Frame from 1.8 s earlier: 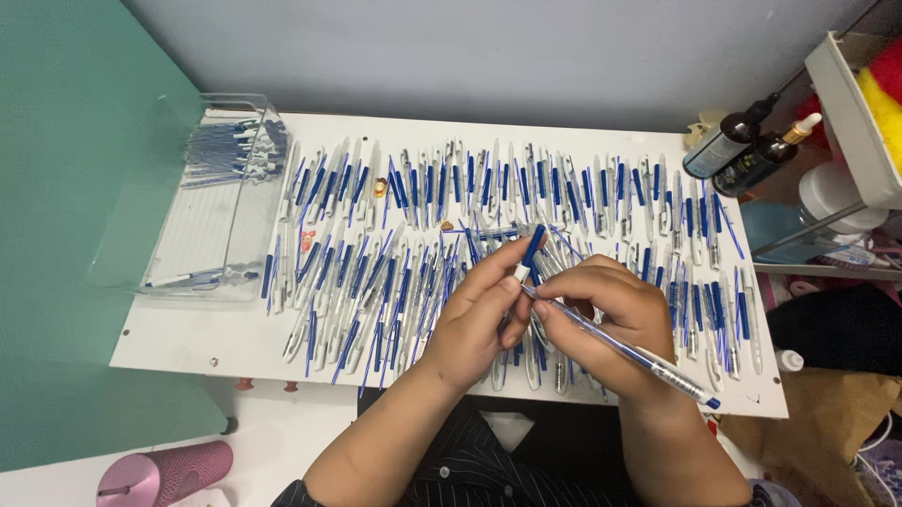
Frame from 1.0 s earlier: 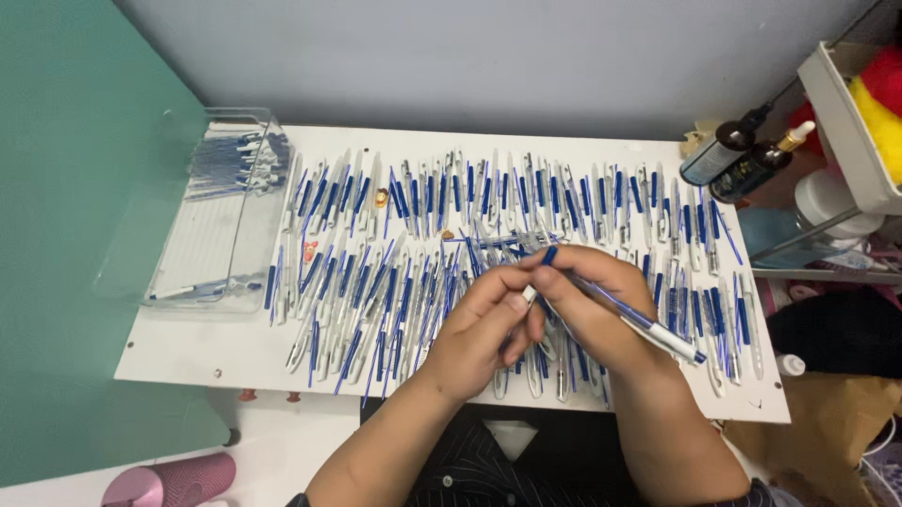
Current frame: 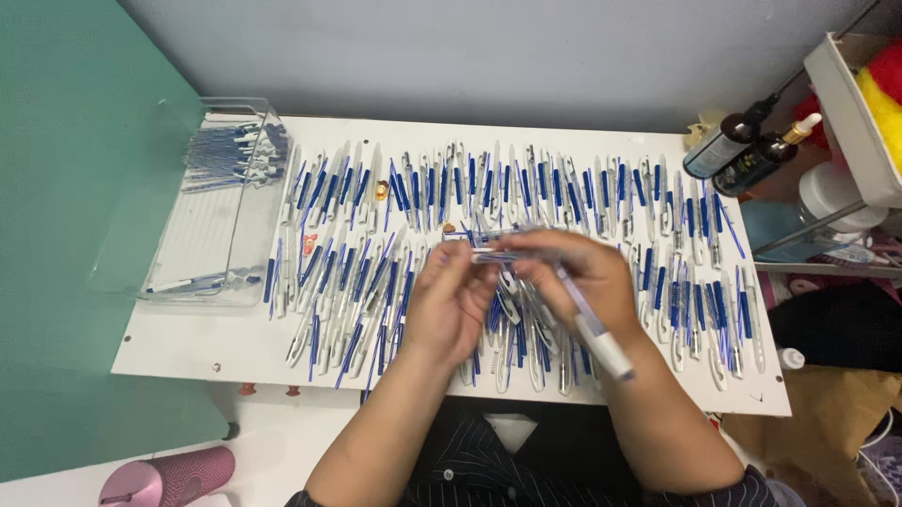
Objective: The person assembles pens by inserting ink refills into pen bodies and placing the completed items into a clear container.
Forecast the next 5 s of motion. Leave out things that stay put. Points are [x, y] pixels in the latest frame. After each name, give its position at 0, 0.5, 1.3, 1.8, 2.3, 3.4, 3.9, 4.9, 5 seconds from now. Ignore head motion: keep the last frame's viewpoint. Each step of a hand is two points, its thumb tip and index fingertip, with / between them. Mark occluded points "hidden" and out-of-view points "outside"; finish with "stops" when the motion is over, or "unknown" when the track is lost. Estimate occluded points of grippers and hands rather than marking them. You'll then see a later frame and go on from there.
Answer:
blue pen with white clip: [588, 318] [725, 258] [554, 252] [485, 242] [629, 278] [662, 292] [692, 337] [631, 333] [631, 330]
clear-barrel pen with blue plunger: [510, 256] [631, 198] [489, 264] hidden hidden hidden hidden hidden hidden
clear-barrel pen with blue plunger: [204, 284] [204, 284] [204, 284] [204, 284] [233, 276] [557, 272] [503, 277] [514, 279] [516, 279]
thin blue ink refill: hidden [519, 272] [459, 255] hidden hidden hidden hidden hidden hidden
left hand: [458, 246]/[462, 252] [497, 282]/[513, 285] [462, 269]/[460, 273] [419, 260]/[401, 248] [222, 285]/[215, 290] [512, 311]/[559, 294] [506, 276]/[529, 261] [517, 293]/[525, 267] [520, 296]/[525, 263]
right hand: [509, 261]/[506, 240] [656, 167]/[631, 170] [494, 249]/[496, 252] [493, 254]/[509, 241] [593, 245]/[605, 251] [568, 244]/[549, 245] [609, 271]/[556, 256] [532, 295]/[537, 281] [533, 294]/[538, 277]

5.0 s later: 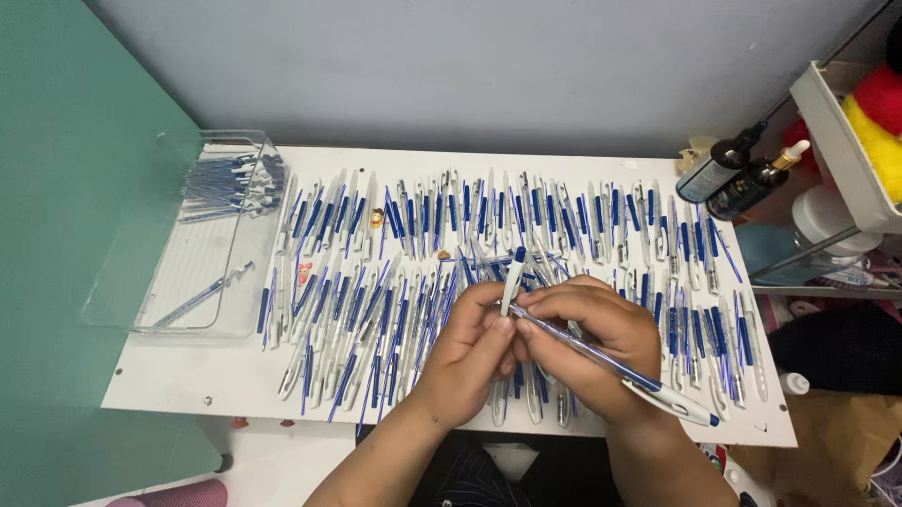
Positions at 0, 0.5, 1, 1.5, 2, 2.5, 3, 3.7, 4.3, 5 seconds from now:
blue pen with white clip: [617, 366] [691, 355] [667, 349] [674, 357] [625, 373] [618, 377] [660, 322] [526, 343] [635, 284] [605, 280]
clear-barrel pen with blue plunger: [505, 310] [508, 313] [525, 334] [502, 324] [504, 313] [503, 314] [500, 340] [433, 284] [532, 235] [479, 290]
thin blue ink refill: hidden hidden hidden hidden hidden hidden hidden hidden [486, 304] [466, 303]
left hand: [509, 327]/[513, 294] [512, 331]/[529, 305] [527, 334]/[555, 324] [505, 339]/[540, 276] [503, 323]/[520, 263] [505, 323]/[514, 265] [500, 336]/[528, 300] [381, 278]/[380, 276] [470, 322]/[493, 326] [451, 327]/[471, 330]
right hand: [519, 328]/[523, 311] [595, 285]/[573, 262] [562, 270]/[546, 277] [589, 269]/[559, 253] [534, 330]/[536, 317] [531, 318]/[525, 315] [563, 259]/[549, 267] [453, 320]/[458, 273] [536, 199]/[525, 213] [483, 253]/[476, 249]

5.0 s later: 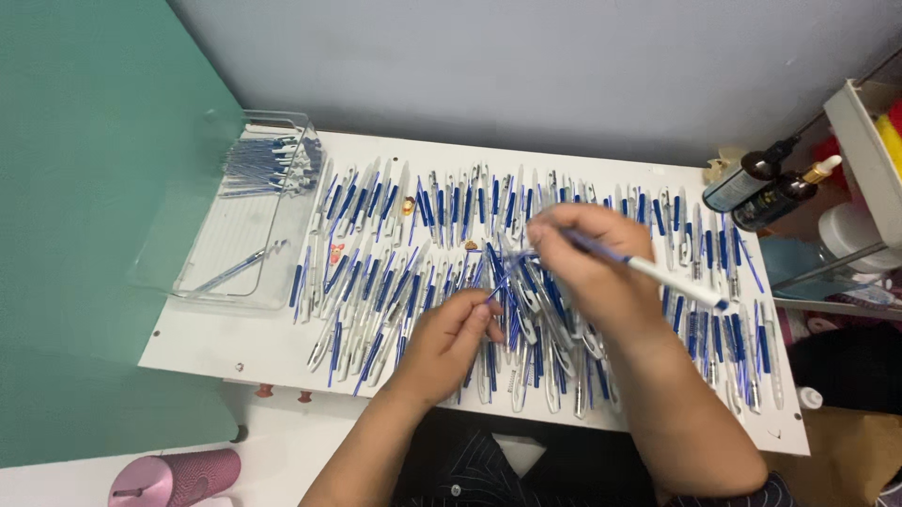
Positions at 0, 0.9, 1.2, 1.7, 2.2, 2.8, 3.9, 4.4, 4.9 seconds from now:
blue pen with white clip: [641, 265] [668, 261] [692, 282] [688, 367] [643, 362] [637, 373] [673, 341] [713, 352] [641, 382]
clear-barrel pen with blue plunger: [240, 266] [251, 258] [326, 266] [529, 289] [532, 303] [537, 306] [553, 322] [523, 319] [533, 321]
left hand: [483, 306]/[501, 310] [227, 260]/[239, 241] [226, 237]/[228, 249] [526, 301]/[544, 283] [531, 318]/[555, 290] [536, 326]/[548, 288] [540, 333]/[557, 317] [516, 334]/[542, 270] [531, 338]/[553, 274]
right hand: [524, 234]/[518, 229] [636, 229]/[640, 227] [659, 236]/[659, 237] [581, 318]/[570, 291] [559, 331]/[561, 312] [554, 326]/[555, 307] [596, 256]/[576, 266] [640, 284]/[582, 245] [558, 339]/[556, 316]

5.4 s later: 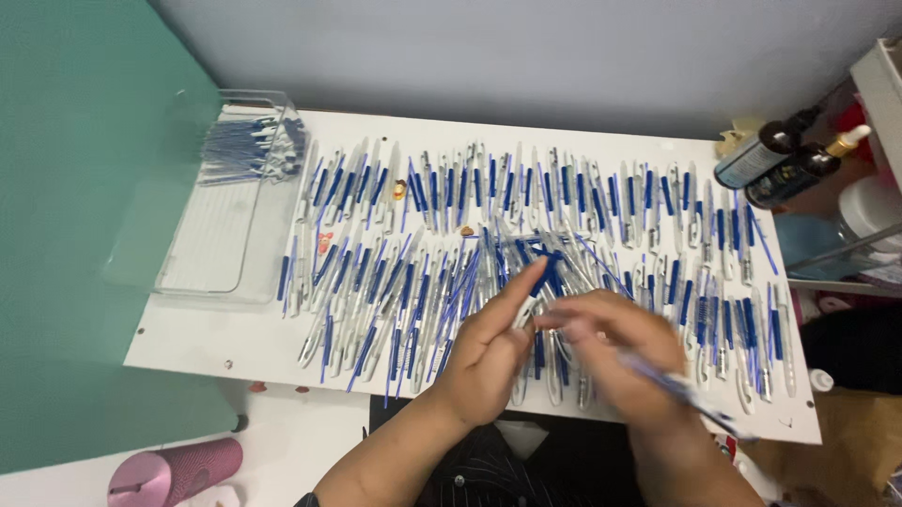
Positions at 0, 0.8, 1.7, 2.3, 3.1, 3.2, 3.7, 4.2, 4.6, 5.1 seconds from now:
blue pen with white clip: [676, 389] [510, 264] [801, 323] [740, 404] [644, 395] [644, 391] [634, 396] [664, 352] [673, 340] [731, 394]
clear-barrel pen with blue plunger: [521, 318] [472, 254] hidden hidden hidden hidden hidden hidden hidden hidden
clear-barrel pen with blue plunger: hidden hidden hidden [387, 206] [526, 308] [527, 307] [532, 308] [534, 335] [528, 324] [517, 312]
left hand: [520, 328]/[543, 264] [459, 271]/[454, 241] [242, 186]/[258, 177] [397, 219]/[413, 220] [523, 324]/[546, 284] [524, 323]/[551, 286] [533, 326]/[556, 285] [515, 314]/[555, 282] [524, 329]/[549, 281] [517, 322]/[542, 260]
right hand: [569, 328]/[550, 311] [491, 258]/[505, 246] [737, 267]/[742, 265] [678, 334]/[643, 294] [556, 342]/[561, 321] [559, 339]/[561, 315] [552, 333]/[553, 319] [563, 293]/[554, 257] [568, 258]/[554, 259] [685, 338]/[577, 279]

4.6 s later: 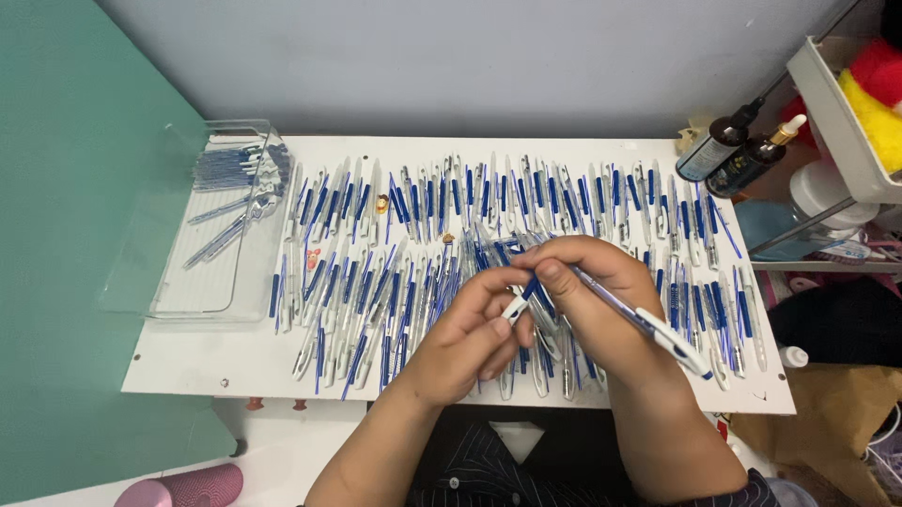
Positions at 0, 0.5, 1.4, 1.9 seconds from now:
blue pen with white clip: [638, 320] [692, 364] [663, 379] [638, 281]
clear-barrel pen with blue plunger: [509, 318] [500, 310] [501, 311] [477, 310]
left hand: [506, 325]/[527, 278] [501, 319]/[520, 259] [503, 318]/[512, 265] [475, 311]/[494, 275]
right hand: [538, 253]/[527, 256] [646, 316]/[550, 273] [579, 318]/[553, 298] [530, 234]/[540, 228]

